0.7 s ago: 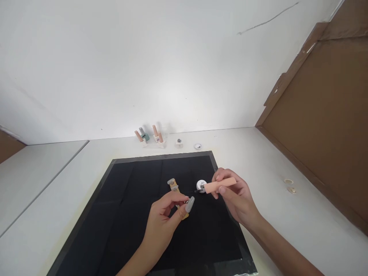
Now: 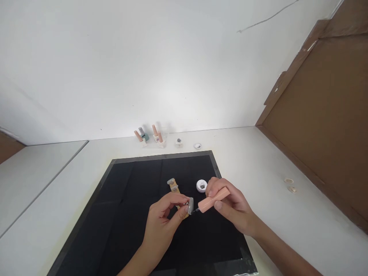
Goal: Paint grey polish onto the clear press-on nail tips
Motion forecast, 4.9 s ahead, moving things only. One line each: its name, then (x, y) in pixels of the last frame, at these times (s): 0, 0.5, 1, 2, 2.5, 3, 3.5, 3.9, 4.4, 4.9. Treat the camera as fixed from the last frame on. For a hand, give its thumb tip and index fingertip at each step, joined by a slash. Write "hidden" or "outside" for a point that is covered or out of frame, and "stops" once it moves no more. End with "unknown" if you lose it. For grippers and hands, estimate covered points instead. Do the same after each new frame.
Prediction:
peach-handled nail polish brush: (211, 201) (215, 186) (212, 201) (212, 199) (215, 188) (213, 200) (216, 191) (212, 201) (216, 191) (212, 197)
press-on nail tip on metal holder: (190, 205) (191, 209) (192, 208) (196, 209) (196, 212) (197, 211) stops
left hand: (188, 205)/(189, 204) (188, 208)/(190, 208) (189, 208)/(190, 209) (191, 211)/(192, 212) (190, 212)/(192, 214) (191, 210)/(192, 212) (191, 212)/(192, 214) (192, 211)/(193, 214) stops
right hand: (215, 201)/(210, 201) (219, 185)/(215, 184) (216, 200)/(211, 199) (213, 197)/(211, 198) (216, 185)/(214, 184) (214, 198)/(213, 200) (217, 187)/(216, 188) (212, 198)/(212, 202) (217, 188)/(215, 190) (209, 195)/(212, 200)

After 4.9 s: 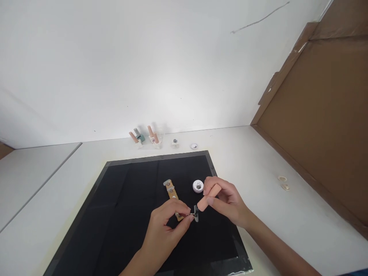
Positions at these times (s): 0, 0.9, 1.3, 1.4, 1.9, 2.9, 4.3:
peach-handled nail polish brush: (208, 199) (209, 202) (213, 190) (214, 193) (208, 206) (211, 195) (212, 187)
press-on nail tip on metal holder: (196, 213) (198, 218) (199, 217) (199, 217) (198, 216) (199, 215) (191, 208)
right hand: (206, 196)/(208, 201) (207, 199)/(211, 205) (211, 185)/(212, 189) (213, 188)/(213, 191) (205, 205)/(209, 211) (209, 193)/(213, 200) (214, 184)/(212, 185)

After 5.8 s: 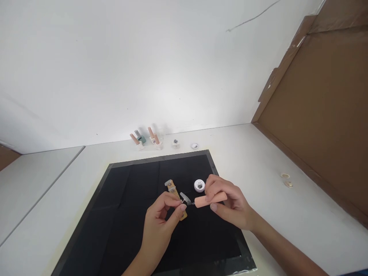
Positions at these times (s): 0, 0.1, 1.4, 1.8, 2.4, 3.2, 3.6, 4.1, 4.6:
peach-handled nail polish brush: (208, 199) (209, 200) (210, 198) (207, 195) (206, 194) (207, 200) (208, 202) (206, 205) (212, 187)
press-on nail tip on metal holder: (185, 199) (185, 198) (184, 199) (183, 200) (182, 203) (182, 203) (181, 202) (182, 201) (175, 191)
left hand: (182, 204)/(180, 210) (182, 204)/(180, 210) (184, 203)/(179, 208) (184, 204)/(180, 207) (187, 203)/(182, 209) (187, 204)/(182, 208) (186, 203)/(181, 207) (187, 202)/(182, 206) (178, 194)/(178, 200)
right hand: (210, 203)/(208, 206) (211, 202)/(210, 205) (212, 200)/(210, 202) (211, 197)/(208, 198) (211, 194)/(207, 194) (210, 203)/(207, 202) (211, 204)/(208, 203) (208, 209)/(208, 208) (215, 184)/(213, 185)

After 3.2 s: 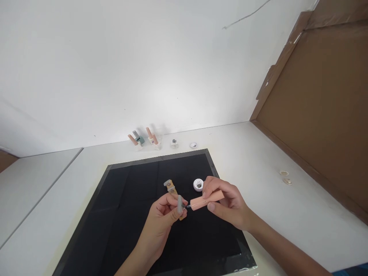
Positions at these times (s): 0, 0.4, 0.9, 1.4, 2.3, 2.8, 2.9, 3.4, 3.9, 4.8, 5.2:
peach-handled nail polish brush: (205, 201) (206, 202) (205, 206) (210, 187) (213, 179) stops
press-on nail tip on metal holder: (180, 204) (179, 203) (180, 201) (174, 194) (165, 200) (170, 200) (171, 199) (173, 197) (172, 196) (171, 198) (173, 201)
left hand: (185, 205)/(181, 209) (184, 203)/(180, 208) (185, 203)/(180, 207) (176, 195)/(176, 201) (167, 199)/(168, 200) (172, 198)/(175, 199) (173, 198)/(175, 198) (174, 197)/(177, 196) (173, 197)/(178, 196) (173, 197)/(176, 197) (169, 192)/(171, 194)
right hand: (208, 204)/(205, 202) (209, 205)/(206, 203) (206, 210)/(206, 209) (213, 184)/(211, 185) (216, 176)/(214, 176) stops

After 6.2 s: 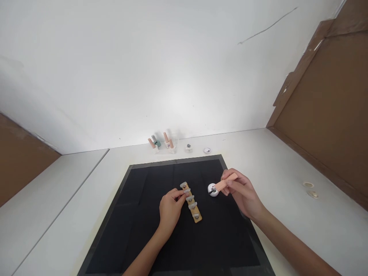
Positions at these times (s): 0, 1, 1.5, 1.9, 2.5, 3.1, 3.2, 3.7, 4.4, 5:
peach-handled nail polish brush: (225, 182) (223, 177) (222, 180) (222, 180) (223, 179) (224, 177) (224, 177) (224, 179) (227, 175) (228, 191)
press-on nail tip on metal holder: (187, 192) (177, 187) (200, 196) (201, 196) (205, 199) (210, 202) (210, 203) (211, 204) (212, 205) (215, 206)
left hand: (187, 192)/(190, 196) (178, 190)/(179, 186) (196, 198)/(197, 199) (196, 201)/(199, 200) (200, 201)/(204, 203) (206, 205)/(209, 207) (206, 205)/(210, 207) (207, 206)/(210, 209) (207, 207)/(211, 210) (210, 209)/(214, 212)
right hand: (226, 179)/(224, 181) (222, 175)/(222, 179) (220, 178)/(220, 182) (220, 178)/(220, 180) (221, 177)/(221, 180) (222, 174)/(223, 179) (221, 174)/(224, 181) (222, 175)/(224, 181) (227, 171)/(229, 176) (227, 186)/(228, 189)

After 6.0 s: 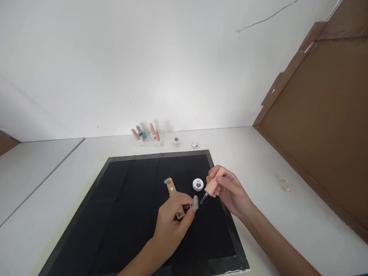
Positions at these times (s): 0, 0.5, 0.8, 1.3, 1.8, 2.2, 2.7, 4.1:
peach-handled nail polish brush: (214, 183) (210, 189) (210, 189) (211, 184) (213, 189) (212, 186) (215, 189) (216, 193)
press-on nail tip on metal holder: (195, 202) (198, 204) (198, 204) (199, 205) (199, 204) (201, 207) (202, 206) (199, 210)
right hand: (215, 175)/(212, 180) (210, 181)/(208, 186) (208, 182)/(206, 186) (210, 176)/(210, 179) (213, 183)/(213, 187) (211, 179)/(210, 182) (214, 182)/(214, 186) (215, 186)/(215, 190)

